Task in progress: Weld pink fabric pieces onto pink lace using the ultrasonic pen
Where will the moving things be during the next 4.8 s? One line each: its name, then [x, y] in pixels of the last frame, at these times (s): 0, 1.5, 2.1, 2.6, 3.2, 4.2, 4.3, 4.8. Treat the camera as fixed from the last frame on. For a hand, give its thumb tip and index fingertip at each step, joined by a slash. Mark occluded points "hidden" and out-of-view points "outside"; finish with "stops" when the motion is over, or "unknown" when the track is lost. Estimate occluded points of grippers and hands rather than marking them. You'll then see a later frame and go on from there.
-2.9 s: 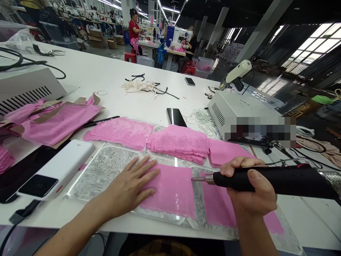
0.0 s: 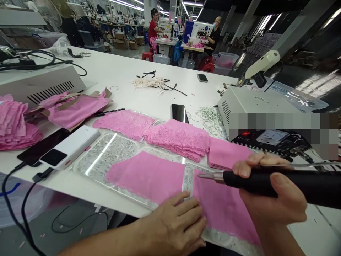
black ultrasonic welding pen: [285, 185] [288, 200] outside [339, 204] [339, 204] outside outside outside
left hand: [210, 242]/[208, 221] [209, 251]/[207, 230] [203, 204]/[206, 188] [204, 205]/[204, 187] [202, 205]/[204, 187] [203, 200]/[205, 186] stops
right hand: [269, 173]/[260, 166] [272, 190]/[259, 180] [315, 188]/[306, 181] [302, 185]/[301, 181] [299, 184]/[295, 178] outside outside outside/[337, 195]

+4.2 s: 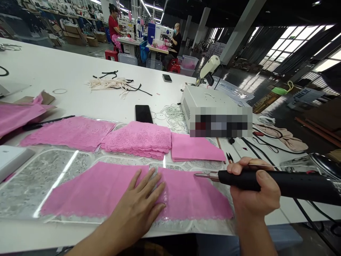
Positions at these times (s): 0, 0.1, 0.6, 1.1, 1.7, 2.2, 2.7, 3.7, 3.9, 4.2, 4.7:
black ultrasonic welding pen: [277, 183] [276, 183] [269, 180] [267, 179] [289, 186] [284, 183] [304, 193] [307, 197] [315, 202] [325, 214] [309, 201]
right hand: [257, 172]/[253, 168] [255, 172]/[251, 168] [255, 172]/[249, 165] [253, 172]/[249, 166] [271, 175]/[269, 173] [263, 172]/[260, 170] [283, 179]/[282, 177] [278, 181]/[277, 181] [292, 187]/[291, 186] [310, 202]/[306, 198] [286, 187]/[287, 186]

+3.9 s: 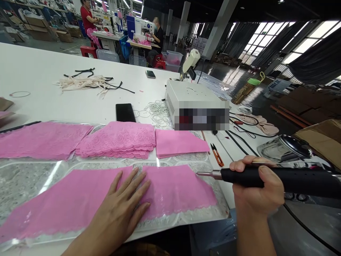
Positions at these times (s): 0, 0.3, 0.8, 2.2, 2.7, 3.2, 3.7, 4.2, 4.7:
black ultrasonic welding pen: [277, 179] [285, 188] [273, 179] [287, 189] [284, 187] [304, 202] [311, 206] [309, 205] [312, 203]
right hand: [259, 169]/[260, 168] [274, 180]/[271, 177] [255, 170]/[256, 168] [272, 179]/[269, 176] [265, 176]/[262, 174] [288, 190]/[284, 186] [295, 194]/[291, 191] [290, 192]/[284, 187] [289, 191]/[284, 187]

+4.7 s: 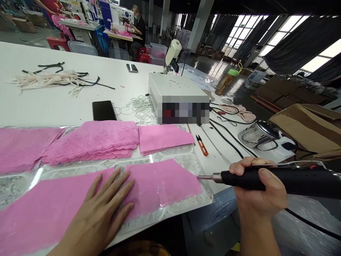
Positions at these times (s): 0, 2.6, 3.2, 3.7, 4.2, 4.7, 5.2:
pink fabric-and-lace panel: [43, 216] [58, 230] [44, 244] [51, 241] [18, 201] outside outside
pink fabric-and-lace panel: [160, 185] [42, 242] [27, 255] [34, 253] [5, 204] outside outside
left hand: [130, 204]/[136, 180] [5, 227]/outside outside outside outside outside outside
right hand: [259, 171]/[256, 168] [126, 242]/[130, 225] outside/[97, 245] unknown

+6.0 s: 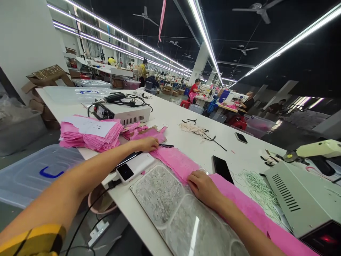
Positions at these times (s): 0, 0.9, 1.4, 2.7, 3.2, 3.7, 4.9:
pink fabric-and-lace panel: [176, 161] [172, 155] stops
pink fabric-and-lace panel: [176, 161] [172, 155] stops
sheer pink lace piece: hidden [230, 194] [230, 198] [210, 234] stops
sheer pink lace piece: hidden hidden hidden [233, 200] [232, 200] [231, 203] outside
left hand: [161, 150]/[163, 147] [211, 186]/[212, 181] [198, 184]/[197, 190] [204, 193]/[205, 188] [208, 187]/[209, 182] [219, 183]/[218, 179] outside
right hand: [189, 179]/[188, 184] [242, 213]/[238, 210] [249, 229]/[239, 221] [230, 214]/[223, 206] [231, 214]/[224, 206] [217, 173]/[219, 177] outside

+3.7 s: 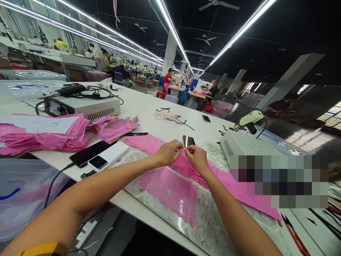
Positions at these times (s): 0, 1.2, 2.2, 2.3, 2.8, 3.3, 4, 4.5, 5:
sheer pink lace piece: [186, 162] [259, 235] [262, 235] [263, 234] [264, 241] [257, 236] stops
left hand: [183, 154]/[183, 151] [212, 227]/[209, 226] [218, 243]/[221, 237] [220, 242]/[223, 232] [215, 207]/[214, 210] [223, 189]/[222, 183] [226, 185]/[225, 179] [223, 190]/[223, 184] unknown
right hand: [182, 147]/[184, 150] outside [274, 242]/[267, 229] [283, 253]/[278, 239] outside [261, 200]/[256, 200] [241, 195]/[239, 191] [242, 196]/[239, 192] [236, 193]/[236, 188]

